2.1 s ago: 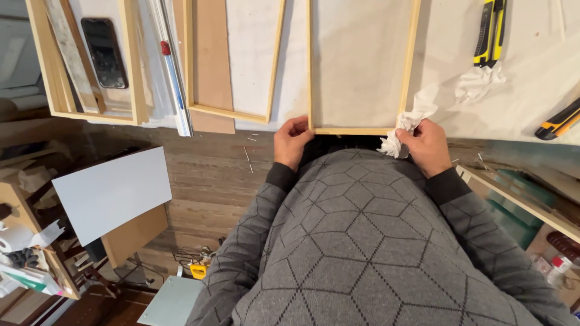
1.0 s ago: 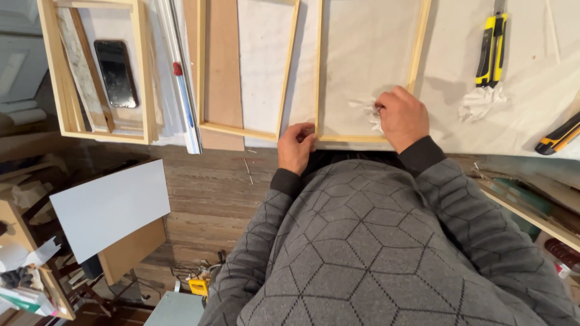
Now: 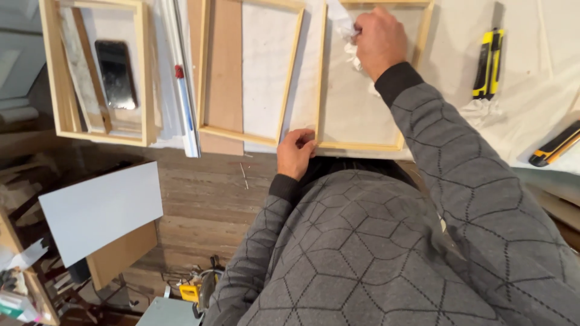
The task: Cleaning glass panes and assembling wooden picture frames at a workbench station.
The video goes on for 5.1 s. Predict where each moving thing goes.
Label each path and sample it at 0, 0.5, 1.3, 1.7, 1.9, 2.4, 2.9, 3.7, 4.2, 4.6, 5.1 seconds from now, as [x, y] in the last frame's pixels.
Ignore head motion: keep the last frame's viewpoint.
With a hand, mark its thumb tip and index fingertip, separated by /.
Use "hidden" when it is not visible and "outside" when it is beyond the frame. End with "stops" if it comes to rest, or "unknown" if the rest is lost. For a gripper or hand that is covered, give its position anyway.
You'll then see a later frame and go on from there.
light wooden picture frame: [370, 75] [367, 75] [366, 78] [368, 77] [368, 78] [367, 81] [368, 79] [421, 48] [380, 89] [380, 82] [400, 78]
clear glass pane: [367, 81] [367, 75] [366, 78] [368, 77] [368, 78] [367, 81] [368, 79] [421, 48] [380, 89] [380, 82] [400, 78]
large crumpled white paper towel: [349, 38] [407, 39] [388, 148] [384, 146] [383, 146] [459, 130] [415, 145] [535, 63] [478, 56] [447, 45] [483, 36]
left hand: [315, 142]/[312, 133] [316, 141]/[314, 132] [315, 142]/[312, 131] [315, 141]/[312, 131] [315, 141]/[312, 131] [315, 139]/[313, 130] [316, 145]/[313, 129] [344, 28]/[331, 13] [318, 11]/[325, 7] [335, 2]/[340, 5] [360, 6]/[359, 2]
right hand: [356, 33]/[358, 31] [419, 17]/[424, 18] [396, 140]/[393, 138] [396, 143]/[396, 141] [394, 145]/[395, 142] [462, 125]/[463, 124] [413, 145]/[415, 141] [550, 57]/[565, 31] [485, 49]/[490, 35] [452, 42]/[455, 28] [501, 23]/[500, 6]

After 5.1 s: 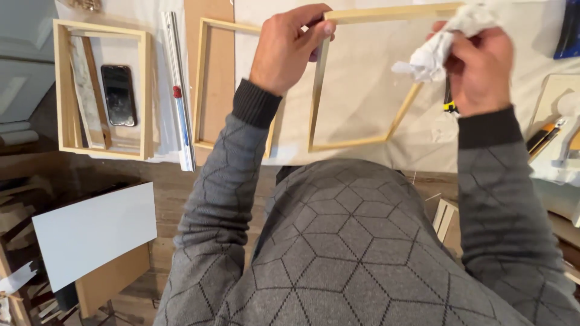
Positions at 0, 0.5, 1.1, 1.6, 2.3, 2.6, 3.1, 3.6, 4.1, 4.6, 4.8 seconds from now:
light wooden picture frame: [372, 83] [381, 66] [394, 70] [394, 73] [381, 72] [371, 69] [376, 68] [366, 75] [357, 81] [354, 85] [356, 89]
clear glass pane: [372, 83] [377, 68] [386, 73] [394, 76] [381, 76] [364, 76] [337, 75] [339, 78] [343, 81] [342, 90] [345, 91]
large crumpled white paper towel: [440, 47] [458, 86] [346, 83] [341, 87] [345, 90] [403, 104] [447, 86] [454, 93] [442, 111] [452, 115] [449, 124]
small crumpled white tissue: [439, 122] [439, 122] [439, 122] [439, 122] [439, 122] [439, 122] [439, 122] [439, 122] [439, 129] [484, 80] [476, 56]
left hand: [331, 21]/[331, 18] [314, 52]/[324, 19] [320, 84]/[344, 37] [330, 72]/[344, 36] [343, 62]/[348, 35] [405, 64]/[415, 30] [437, 62]/[454, 24] [443, 66]/[458, 29] [443, 68]/[464, 35] [443, 80]/[465, 53] [443, 91]/[456, 72]
right hand: [453, 36]/[450, 22] [454, 76]/[498, 38] [379, 78]/[377, 75] [423, 81]/[450, 43] [447, 69]/[455, 38] [451, 70]/[460, 36] [473, 70]/[472, 24] [474, 76]/[477, 27] [430, 131]/[447, 121] [469, 84]/[479, 75] [469, 61]/[471, 44]

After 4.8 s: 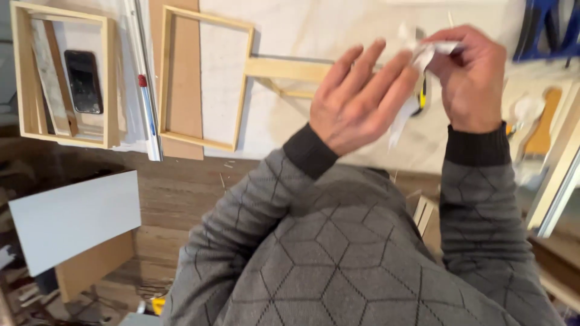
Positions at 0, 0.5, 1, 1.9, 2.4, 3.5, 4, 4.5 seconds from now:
light wooden picture frame: [317, 81] [317, 100] [294, 106] [297, 146] [301, 150] [359, 107] [356, 117] [332, 108]
clear glass pane: [303, 82] [313, 84] [289, 87] [297, 146] [301, 150] [359, 107] [356, 117] [332, 108]
large crumpled white paper towel: [403, 118] [383, 153] [361, 149] [282, 235] [293, 245] [245, 150] [251, 160] [245, 162]
small crumpled white tissue: [430, 50] [418, 82] [383, 114] [384, 187] [341, 97] hidden hidden hidden
left hand: [398, 84]/[408, 65] [371, 110]/[377, 113] [346, 133]/[347, 127] [284, 172]/[301, 190] [271, 194]/[263, 194] [267, 121]/[273, 95] [271, 131]/[273, 100] [263, 132]/[258, 97]
right hand: [427, 56]/[429, 39] [409, 88]/[410, 79] [377, 118]/[389, 102] [380, 187]/[383, 180] [337, 93]/[339, 93] [449, 129]/[451, 121] unknown

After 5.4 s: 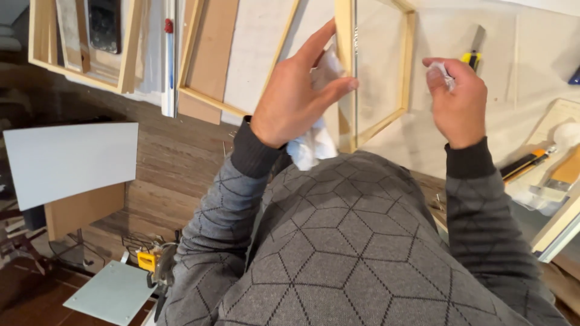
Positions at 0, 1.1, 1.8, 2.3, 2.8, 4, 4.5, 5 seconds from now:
light wooden picture frame: [373, 68] [428, 75] [449, 69] [497, 72] [495, 43] [446, 45] [402, 46] [355, 73]
clear glass pane: [379, 68] [439, 71] [495, 72] [564, 79] [552, 50] [452, 47] [402, 46] [355, 73]
large crumpled white paper towel: [313, 140] [375, 149] [392, 155] [430, 145] [495, 175] hidden hidden [573, 17]
small crumpled white tissue: [441, 75] [453, 126] [496, 141] [489, 135] stops
left hand: [356, 86]/[334, 20] [444, 79]/[449, 34] [463, 81]/[506, 34] [535, 66]/outside [514, 71]/[578, 5] [410, 82]/[390, 6] [317, 99]/[297, 58] [298, 117]/[277, 91]
right hand: [430, 72]/[428, 68] [427, 130]/[448, 121] [476, 132]/[497, 134] [439, 169]/[425, 111] [478, 184]/[493, 165] unknown

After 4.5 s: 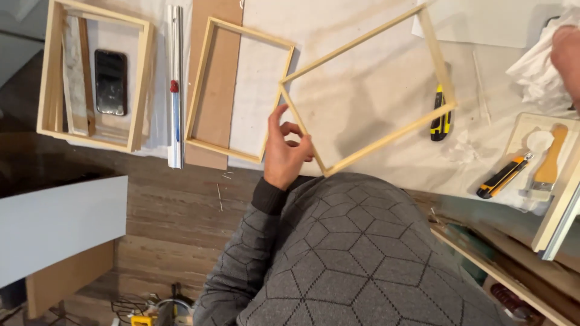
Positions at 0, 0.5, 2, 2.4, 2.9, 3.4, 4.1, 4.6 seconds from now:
light wooden picture frame: [372, 91] [335, 112] [358, 111] [355, 111] [357, 111] [357, 115] [355, 110] [324, 119]
clear glass pane: [372, 91] [335, 112] [358, 111] [351, 117] [352, 115] [357, 115] [355, 110] [324, 119]
large crumpled white paper towel: hidden [495, 61] hidden [309, 41] [319, 52] [313, 67] hidden hidden
yellow and black utility knife: [441, 110] [441, 110] [441, 110] [441, 110] [441, 110] [441, 110] [438, 105] [391, 128]
left hand: [306, 138]/[284, 105] [288, 154]/[266, 132] [312, 154]/[303, 142] [315, 155]/[305, 143] [316, 156]/[304, 142] [310, 158]/[291, 140] [313, 162]/[304, 150] [317, 165]/[305, 157]

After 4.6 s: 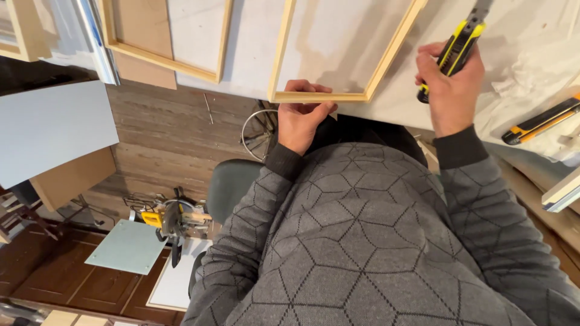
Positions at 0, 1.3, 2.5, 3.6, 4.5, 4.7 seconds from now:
light wooden picture frame: [344, 32] [339, 51] [334, 49] [319, 58] [322, 63] [322, 65]
yellow and black utility knife: [453, 54] [354, 98] [355, 87] [385, 114] [390, 106] [390, 107]
left hand: [328, 103]/[313, 90] [311, 117]/[303, 107] [305, 115]/[297, 103] [302, 121]/[307, 100] [308, 108]/[302, 97] [309, 110]/[303, 96]
right hand: [421, 56]/[433, 51] [351, 126]/[351, 96] [346, 111]/[348, 99] [324, 95]/[325, 86] [317, 87]/[322, 89] [319, 88]/[323, 90]

